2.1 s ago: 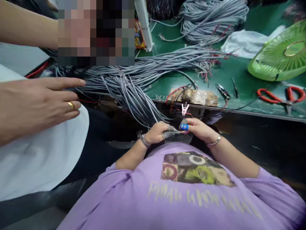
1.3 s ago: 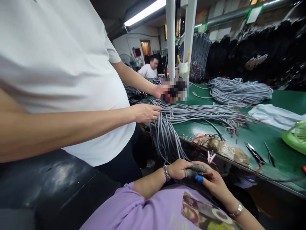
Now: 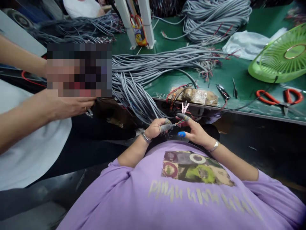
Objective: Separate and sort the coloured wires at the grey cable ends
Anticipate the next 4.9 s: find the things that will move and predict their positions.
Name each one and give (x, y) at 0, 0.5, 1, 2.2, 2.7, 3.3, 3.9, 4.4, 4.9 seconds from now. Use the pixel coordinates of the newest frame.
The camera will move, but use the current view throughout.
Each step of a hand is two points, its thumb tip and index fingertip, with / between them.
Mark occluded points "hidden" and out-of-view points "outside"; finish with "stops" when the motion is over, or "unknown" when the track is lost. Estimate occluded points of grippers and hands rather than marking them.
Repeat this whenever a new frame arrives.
grey cable with coloured wire ends: (171, 126) (171, 129) (179, 123) (182, 132) (182, 132) (179, 134) (169, 132) (168, 118) (170, 126)
bunch of grey cables: (135, 99) (135, 99) (144, 100) (149, 104) (150, 104) (142, 101) (137, 97) stops
left hand: (172, 126)/(168, 131) (162, 124)/(161, 121) (139, 107)/(146, 103) (150, 107)/(160, 105) (154, 106)/(166, 106) (153, 111)/(159, 110) (170, 136)/(169, 134) (167, 119)/(168, 126) (173, 129)/(169, 132)
right hand: (178, 134)/(177, 118) (185, 133)/(183, 136) (194, 134)/(191, 135) (189, 137)/(188, 142) (188, 138)/(188, 143) (186, 139)/(185, 143) (175, 137)/(180, 141) (181, 123)/(179, 121) (176, 123)/(176, 126)

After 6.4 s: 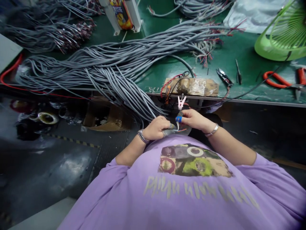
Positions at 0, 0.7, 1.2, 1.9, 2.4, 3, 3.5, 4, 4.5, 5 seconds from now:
grey cable with coloured wire ends: (173, 130) (172, 124) (173, 113) (175, 120) (166, 126) hidden hidden hidden hidden hidden
grey cable with coloured wire ends: hidden hidden hidden hidden hidden hidden hidden (153, 52) (170, 45) (191, 125)
left hand: (174, 132)/(172, 132) (173, 126)/(173, 124) (175, 114)/(175, 113) (177, 123)/(176, 122) (170, 129)/(169, 126) (152, 70)/(149, 64) (153, 64)/(153, 53) (151, 60)/(154, 52) (167, 54)/(170, 49) (187, 126)/(188, 121)
right hand: (175, 121)/(181, 122) (187, 102)/(185, 110) (184, 94)/(180, 105) (187, 94)/(181, 107) (189, 102)/(186, 110) (208, 81)/(213, 90) (208, 81)/(215, 90) (208, 80)/(215, 89) (209, 80)/(213, 89) (209, 80)/(215, 89)

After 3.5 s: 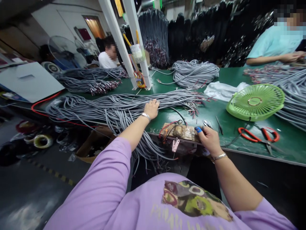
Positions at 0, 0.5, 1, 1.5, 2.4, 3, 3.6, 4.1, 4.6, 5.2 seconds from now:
grey cable with coloured wire ends: hidden (158, 104) (170, 102) (185, 169) (167, 167) (170, 166) (166, 166) (160, 159) (164, 171) (168, 170)
left hand: (156, 111)/(158, 104) (155, 109)/(158, 104) (167, 106)/(170, 103) (181, 169)/(182, 163) (165, 170)/(164, 172) (168, 167)/(166, 170) (169, 172)/(166, 171) (157, 158)/(160, 162) (164, 173)/(164, 174) (170, 175)/(170, 173)
right hand: (197, 129)/(204, 137) (197, 128)/(204, 136) (198, 129)/(202, 136) (199, 128)/(204, 136) (175, 167)/(178, 166) (185, 160)/(180, 155) (173, 169)/(175, 172) (174, 165)/(172, 154) (167, 165)/(173, 171) (171, 167)/(177, 169)

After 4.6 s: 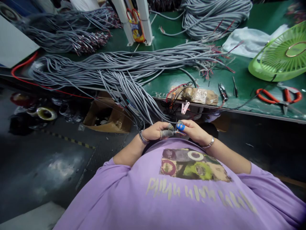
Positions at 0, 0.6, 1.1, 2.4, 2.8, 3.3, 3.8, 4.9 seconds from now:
grey cable with coloured wire ends: (172, 132) (176, 131) (175, 131) (178, 117) (178, 118) (176, 128) hidden hidden
left hand: (173, 133)/(171, 135) (178, 134)/(177, 134) (177, 134)/(176, 133) (182, 117)/(178, 118) (182, 119)/(178, 120) (178, 131)/(176, 131) (160, 88)/(161, 84) (187, 106)/(180, 106)
right hand: (177, 126)/(180, 132) (179, 127)/(183, 130) (180, 131)/(184, 134) (187, 101)/(183, 109) (190, 99)/(183, 110) (192, 104)/(185, 113) (212, 89)/(211, 98) (212, 89)/(209, 94)

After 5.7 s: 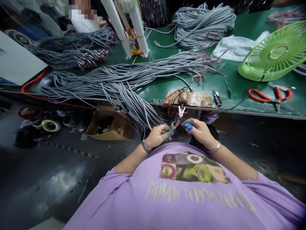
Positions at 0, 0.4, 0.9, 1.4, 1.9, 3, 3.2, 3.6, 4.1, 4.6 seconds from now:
grey cable with coloured wire ends: (171, 130) (175, 131) (171, 131) (169, 126) (169, 130) (172, 135) (174, 135) (177, 136) (172, 126) (175, 119)
left hand: (175, 133)/(170, 133) (176, 133)/(173, 138) (172, 132)/(170, 136) (168, 127)/(166, 130) (171, 131)/(167, 134) (173, 137)/(172, 137) (176, 138)/(176, 137) (178, 138)/(177, 136) (173, 128)/(173, 125) (177, 120)/(176, 119)
right hand: (184, 125)/(184, 127) (187, 128)/(185, 119) (177, 130)/(176, 129) (181, 123)/(174, 123) (178, 130)/(176, 130) (175, 131)/(179, 135) (178, 125)/(186, 129) (184, 135)/(187, 139) (190, 109)/(188, 118) (187, 103)/(180, 114)

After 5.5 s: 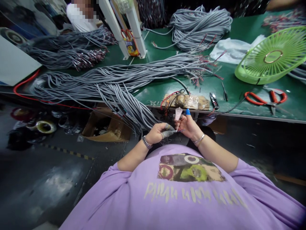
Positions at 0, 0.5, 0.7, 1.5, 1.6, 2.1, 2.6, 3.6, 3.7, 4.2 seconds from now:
grey cable with coloured wire ends: (173, 132) (172, 137) (173, 134) (172, 122) (172, 123) (173, 124) (173, 128) (171, 133) (171, 130) (172, 123)
left hand: (174, 133)/(174, 131) (172, 139)/(172, 137) (172, 136)/(172, 135) (173, 123)/(172, 121) (173, 123)/(173, 121) (176, 126)/(175, 123) (174, 130)/(174, 128) (171, 136)/(172, 133) (171, 132)/(171, 129) (173, 124)/(173, 123)
right hand: (187, 107)/(178, 118) (176, 132)/(178, 136) (174, 129)/(180, 131) (180, 107)/(178, 116) (180, 107)/(178, 115) (180, 107)/(177, 115) (183, 107)/(180, 118) (184, 112)/(184, 118) (182, 109)/(180, 119) (183, 104)/(177, 115)

